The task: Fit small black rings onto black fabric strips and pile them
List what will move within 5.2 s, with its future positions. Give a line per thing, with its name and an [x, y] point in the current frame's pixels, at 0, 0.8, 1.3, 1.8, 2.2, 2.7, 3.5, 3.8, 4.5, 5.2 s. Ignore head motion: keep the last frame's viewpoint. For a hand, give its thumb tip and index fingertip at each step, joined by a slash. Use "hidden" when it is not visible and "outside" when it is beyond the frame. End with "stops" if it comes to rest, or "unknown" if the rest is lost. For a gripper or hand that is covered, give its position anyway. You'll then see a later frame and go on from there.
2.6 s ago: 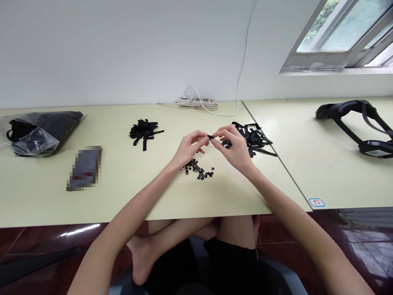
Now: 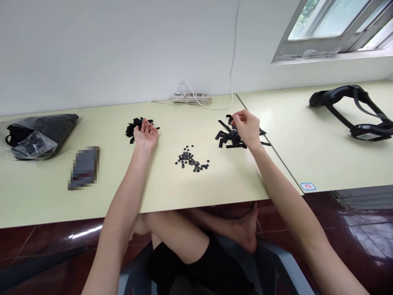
black fabric strip: hidden [220, 124] [203, 142] [203, 140] [197, 134] [192, 129] [194, 131] [195, 131] [196, 131] [199, 135]
small black ring: hidden hidden hidden hidden hidden hidden hidden hidden [195, 146] [200, 136]
left hand: [138, 127]/[143, 119] [151, 117]/[155, 115] [199, 138]/[201, 137] [207, 144]/[204, 144] [200, 133]/[197, 136] [194, 128]/[191, 129] [196, 128]/[194, 132] [197, 132]/[194, 132] [199, 131]/[195, 132] [201, 129]/[199, 133]
right hand: [234, 117]/[232, 119] [224, 128]/[222, 128] [202, 133]/[205, 131] [202, 135]/[205, 134] [206, 133]/[207, 132] [192, 161]/[189, 163] [194, 158]/[194, 162] [193, 159]/[194, 161] [195, 149]/[196, 151] [202, 136]/[202, 136]

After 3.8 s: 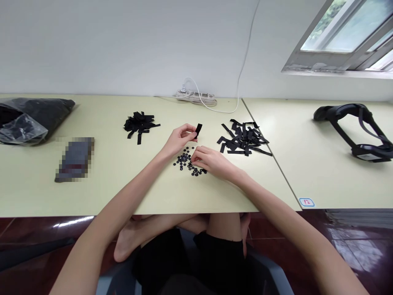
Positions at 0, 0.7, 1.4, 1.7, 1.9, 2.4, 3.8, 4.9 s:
black fabric strip: [197, 132] [198, 133] [201, 137] [203, 139] [204, 140] [206, 141] [206, 139] [208, 142]
small black ring: hidden [195, 148] [202, 138] [203, 138] [204, 138] [205, 136] hidden hidden
left hand: [199, 133]/[196, 133] [202, 133]/[197, 133] [204, 132]/[201, 135] [207, 134]/[203, 136] [207, 134]/[204, 136] [207, 135]/[206, 135] [200, 136]/[201, 138] [204, 137]/[203, 140]
right hand: [192, 161]/[193, 164] [195, 151]/[197, 153] [204, 139]/[205, 138] [205, 140]/[204, 140] [205, 140]/[205, 140] [203, 137]/[207, 133] [206, 155]/[207, 157] [208, 140]/[210, 141]

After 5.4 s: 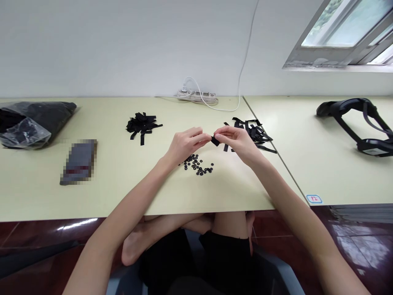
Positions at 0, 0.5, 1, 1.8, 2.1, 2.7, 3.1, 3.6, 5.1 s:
black fabric strip: [215, 140] [215, 145] [213, 143] [215, 138] [216, 136] [214, 134] [214, 134] [211, 138] [206, 136]
left hand: [209, 138]/[208, 141] [207, 138]/[208, 143] [208, 138]/[209, 141] [212, 139]/[206, 141] [210, 139]/[209, 141] [214, 135]/[210, 139] [215, 136]/[210, 138] [214, 135]/[208, 138] [211, 134]/[211, 127]

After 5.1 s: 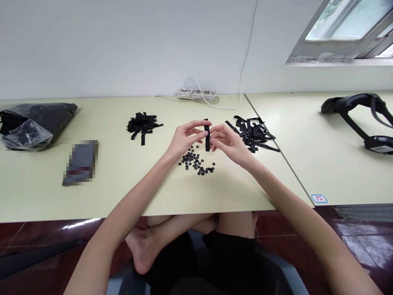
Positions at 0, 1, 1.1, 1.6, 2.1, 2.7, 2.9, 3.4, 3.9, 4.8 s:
left hand: [212, 133]/[211, 126] [209, 135]/[211, 128] [210, 134]/[211, 128] [210, 133]/[208, 128] [213, 137]/[211, 129] [210, 133]/[206, 127] [210, 133]/[206, 126] [213, 137]/[210, 129] [211, 128]/[210, 130] [216, 139]/[213, 137]
right hand: [208, 139]/[210, 135] [210, 135]/[214, 137] [211, 136]/[214, 137] [207, 141]/[207, 140] [209, 136]/[215, 134] [213, 132]/[215, 134] [211, 133]/[215, 136] [212, 134]/[215, 135] [212, 135]/[214, 138] [217, 129]/[218, 129]

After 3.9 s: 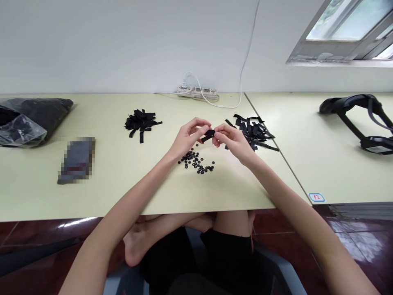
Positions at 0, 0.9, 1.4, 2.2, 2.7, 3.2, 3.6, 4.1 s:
left hand: [212, 126]/[210, 128] [216, 138]/[214, 135] [220, 139]/[216, 139] [212, 131]/[211, 133] [208, 127]/[208, 130] [215, 129]/[209, 127] [215, 130]/[212, 123] [214, 129]/[211, 127]
right hand: [212, 133]/[214, 136] [218, 127]/[218, 127] [217, 127]/[219, 126] [220, 125]/[217, 129] [215, 130]/[213, 134] [216, 130]/[215, 134] [216, 133]/[217, 138] [218, 136]/[219, 141]

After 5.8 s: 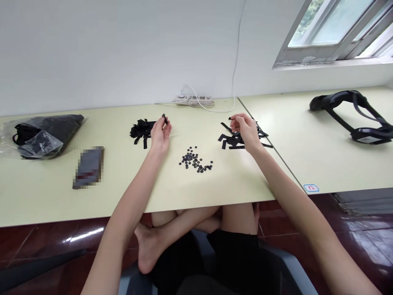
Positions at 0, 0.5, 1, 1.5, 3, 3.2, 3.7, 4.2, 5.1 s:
black fabric strip: [223, 144] [223, 144] [210, 136] [207, 137] [197, 133] [198, 134] [199, 135] [202, 135] [208, 133]
small black ring: hidden hidden hidden hidden [206, 166] [206, 165] [206, 157] [204, 155] [208, 133]
left hand: [164, 115]/[163, 122] [134, 117]/[147, 122] [202, 133]/[201, 130] [210, 140]/[208, 135] [199, 129]/[197, 130] [200, 131]/[199, 132] [202, 133]/[200, 132] [205, 135]/[204, 134] [210, 138]/[211, 129]
right hand: [233, 116]/[231, 120] [220, 140]/[218, 140] [209, 132]/[211, 138] [209, 138]/[209, 139] [209, 170]/[207, 168] [207, 167]/[207, 167] [207, 158]/[206, 160] [204, 155]/[205, 157] [208, 134]/[210, 133]

